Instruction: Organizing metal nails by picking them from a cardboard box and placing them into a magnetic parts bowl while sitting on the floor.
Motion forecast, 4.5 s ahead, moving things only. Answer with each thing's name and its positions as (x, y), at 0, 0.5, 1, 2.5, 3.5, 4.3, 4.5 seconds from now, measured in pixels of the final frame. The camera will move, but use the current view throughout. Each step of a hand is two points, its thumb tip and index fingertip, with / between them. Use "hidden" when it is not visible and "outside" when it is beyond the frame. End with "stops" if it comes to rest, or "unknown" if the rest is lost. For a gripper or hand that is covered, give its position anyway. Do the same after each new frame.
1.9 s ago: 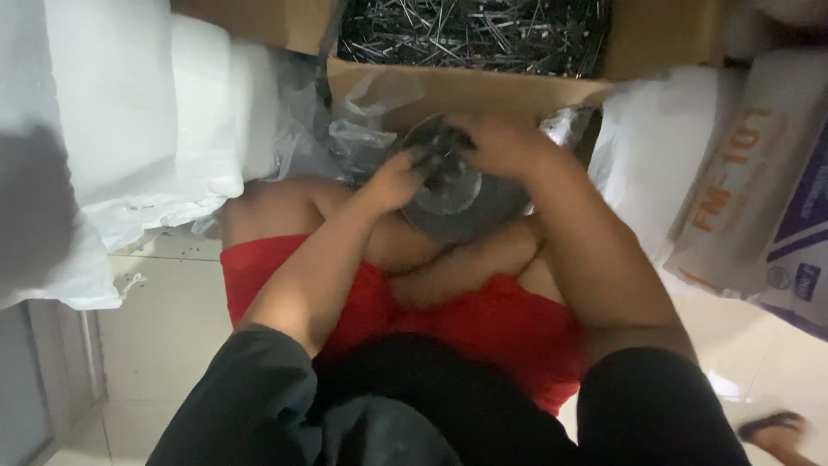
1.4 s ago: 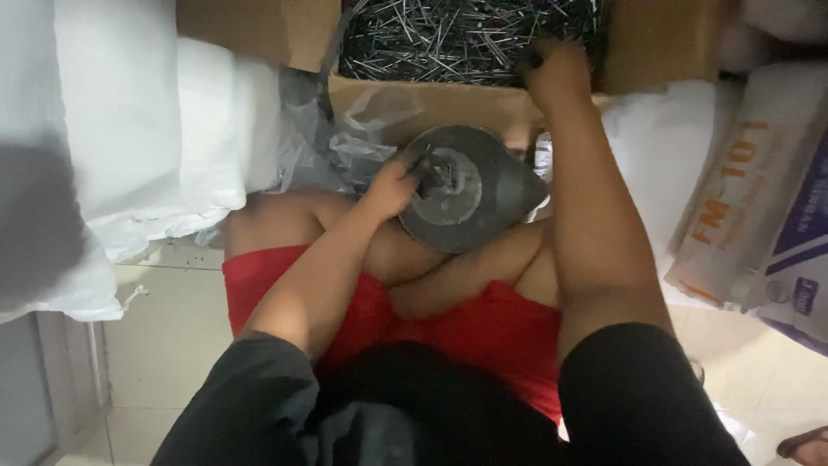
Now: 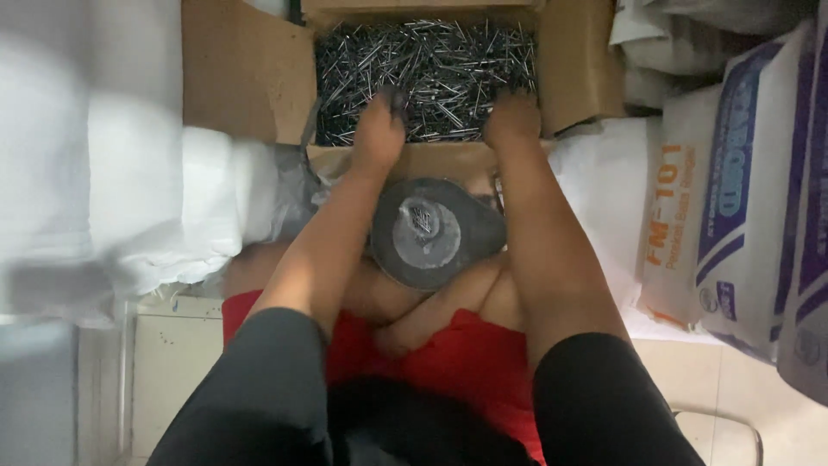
bunch of metal nails: (392, 101) (403, 95) (413, 111) (416, 120) (409, 112) (400, 112) (396, 105)
left hand: (397, 112)/(394, 96) (408, 102)/(408, 93) (417, 116)/(422, 108) (410, 131)/(410, 128) (405, 110)/(416, 115) (404, 107)/(409, 100) (403, 104)/(399, 95)
right hand: (493, 105)/(504, 102) (519, 100)/(520, 103) (448, 116)/(437, 105) (456, 98)/(462, 69) (415, 146)/(424, 86) (453, 125)/(469, 93) (501, 108)/(509, 110)

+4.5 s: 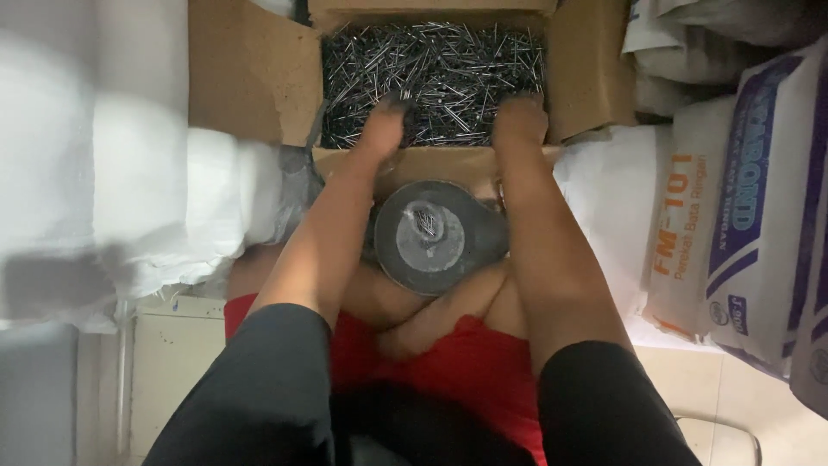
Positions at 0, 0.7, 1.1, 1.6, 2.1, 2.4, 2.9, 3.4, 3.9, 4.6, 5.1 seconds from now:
bunch of metal nails: (400, 106) (405, 103) (406, 109) (418, 108) (424, 124) (422, 126) (410, 108) (408, 107) (421, 119) (405, 121) (404, 120)
left hand: (406, 106)/(403, 96) (391, 107)/(400, 103) (413, 108)/(414, 107) (422, 115)/(419, 104) (422, 140)/(427, 126) (430, 140)/(437, 132) (404, 116)/(416, 109) (413, 112)/(416, 106) (416, 108)/(425, 114) (404, 128)/(409, 115) (411, 118)/(415, 112)
right hand: (506, 109)/(513, 111) (516, 110)/(518, 117) (505, 89)/(512, 79) (461, 99)/(459, 91) (443, 108)/(449, 101) (451, 97)/(456, 91) (453, 100)/(459, 90) (448, 115)/(450, 104) (438, 109)/(446, 99) (507, 95)/(508, 77) (507, 96)/(511, 82)

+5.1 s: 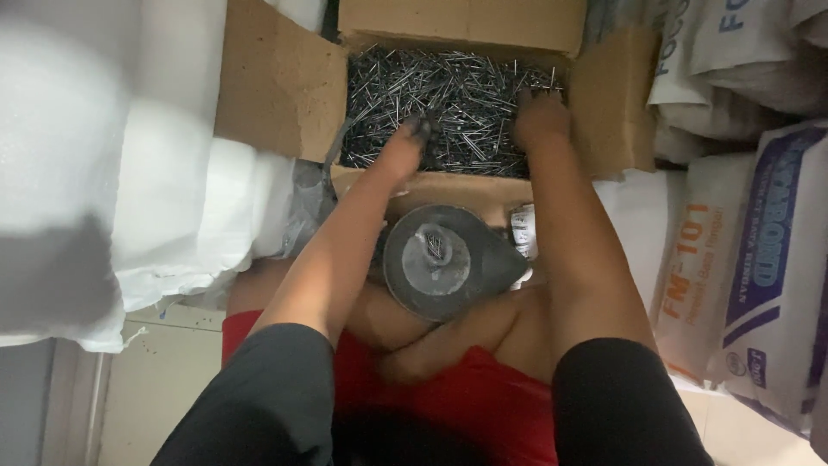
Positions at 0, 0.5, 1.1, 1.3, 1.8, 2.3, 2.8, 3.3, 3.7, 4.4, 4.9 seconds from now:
bunch of metal nails: (422, 128) (418, 123) (443, 127) (445, 139) (444, 140) (431, 130) (424, 129) (438, 131) stops
left hand: (429, 127)/(433, 120) (436, 130)/(432, 132) (449, 102)/(455, 115) (454, 120)/(452, 130) (442, 127)/(445, 113) (445, 115)/(452, 122) (428, 94)/(426, 109) (435, 117)/(438, 127) (459, 147)/(458, 135) (450, 132)/(442, 136) (443, 147)/(433, 146)
right hand: (525, 113)/(529, 100) (534, 109)/(537, 104) (480, 132)/(477, 120) (466, 134)/(462, 123) (474, 128)/(460, 118) (464, 130)/(470, 109) (500, 141)/(507, 134) (498, 141)/(504, 133) (499, 146)/(503, 138) (487, 154)/(497, 136) (483, 156)/(493, 134)

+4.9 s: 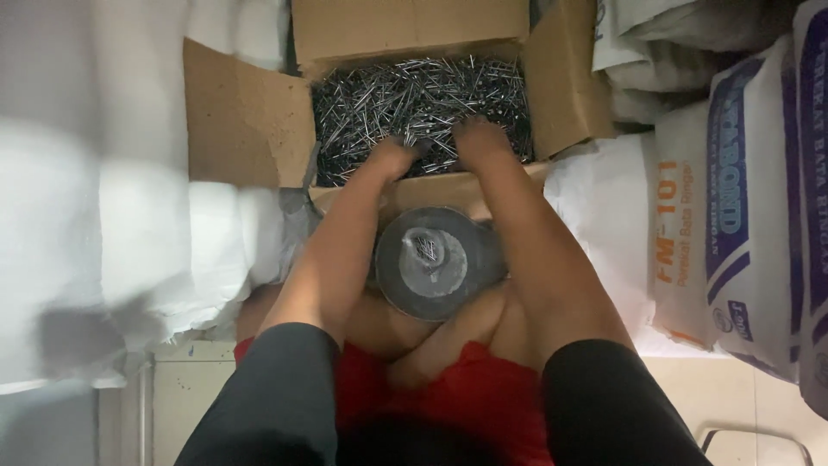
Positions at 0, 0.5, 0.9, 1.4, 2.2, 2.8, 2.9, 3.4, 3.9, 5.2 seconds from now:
bunch of metal nails: (413, 146) (410, 152) (387, 134) (405, 144) (378, 151) (401, 151) (398, 151) (388, 160) (386, 157) (383, 151)
left hand: (416, 156)/(407, 156) (417, 156)/(408, 156) (391, 133)/(388, 145) (408, 144)/(401, 155) (379, 131)/(382, 138) (392, 124)/(392, 133) (400, 128)/(396, 137) (383, 133)/(391, 133) (357, 124)/(383, 135) (373, 120)/(384, 143)
right hand: (456, 157)/(462, 133) (460, 134)/(465, 142) (457, 140)/(459, 140) (463, 148)/(458, 145) (463, 159)/(458, 146) (445, 124)/(447, 121) (435, 127)/(435, 126) (410, 166)/(392, 143) (392, 169)/(396, 149) (460, 136)/(463, 140)

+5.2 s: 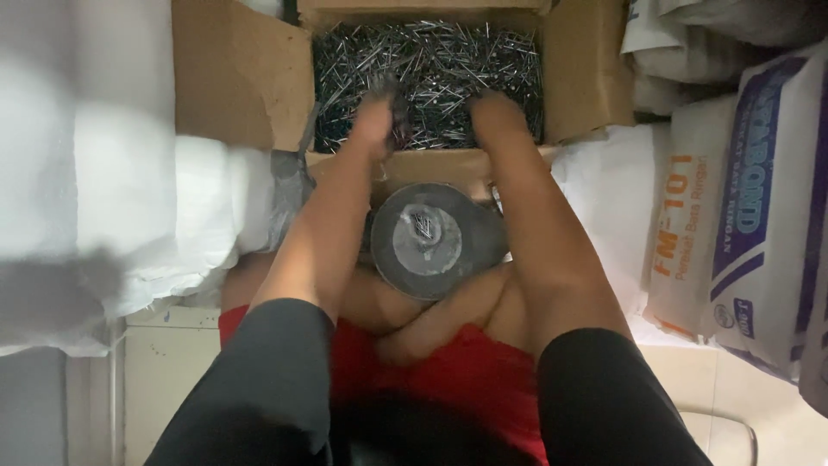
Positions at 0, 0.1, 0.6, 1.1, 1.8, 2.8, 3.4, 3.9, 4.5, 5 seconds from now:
bunch of metal nails: (395, 109) (395, 94) (398, 104) (408, 95) (411, 107) (427, 185) (417, 251) (418, 268) (415, 256) (414, 252)
left hand: (388, 73)/(397, 100) (405, 80)/(407, 101) (409, 92)/(409, 104) (418, 98)/(413, 101) (425, 98)/(406, 105) (425, 158)/(430, 164) (426, 221)/(429, 224) (434, 245)/(430, 239) (431, 241)/(433, 237) (426, 255)/(432, 245)
right hand: (474, 103)/(476, 108) (480, 110)/(480, 110) (484, 109)/(486, 114) (488, 106)/(491, 108) (507, 86)/(504, 86) (442, 179)/(435, 145) (410, 292)/(416, 216) (410, 297)/(411, 232) (412, 278)/(413, 216) (411, 264)/(431, 203)

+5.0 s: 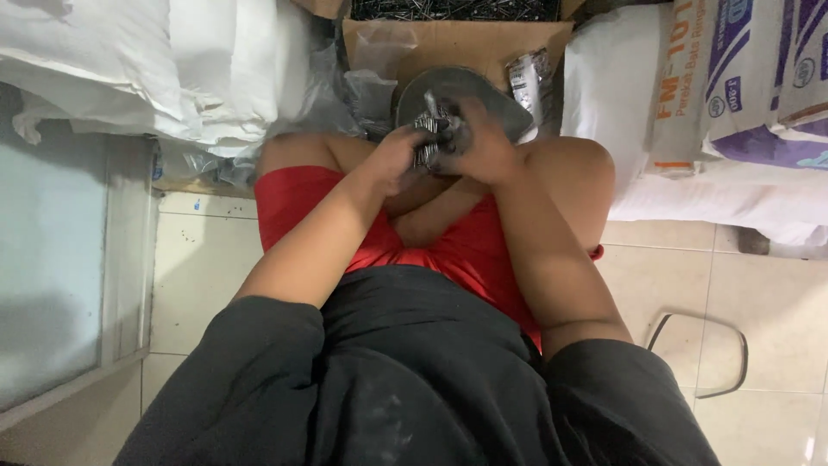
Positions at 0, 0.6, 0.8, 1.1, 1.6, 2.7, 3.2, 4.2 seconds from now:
bunch of metal nails: (430, 142) (424, 137) (422, 138) (419, 135) (402, 121) (413, 135) (410, 129) (406, 129)
left hand: (441, 141)/(447, 138) (446, 144)/(433, 152) (450, 140)/(434, 149) (453, 137)/(438, 145) (427, 109)/(418, 119) (439, 137)/(429, 142) (428, 122)/(426, 124) (432, 128)/(422, 128)
right hand: (426, 156)/(448, 93) (443, 118)/(447, 111) (443, 120)/(447, 114) (452, 106)/(453, 101) (447, 131)/(457, 122) (448, 122)/(454, 119) (454, 96)/(463, 98) (455, 130)/(456, 108)

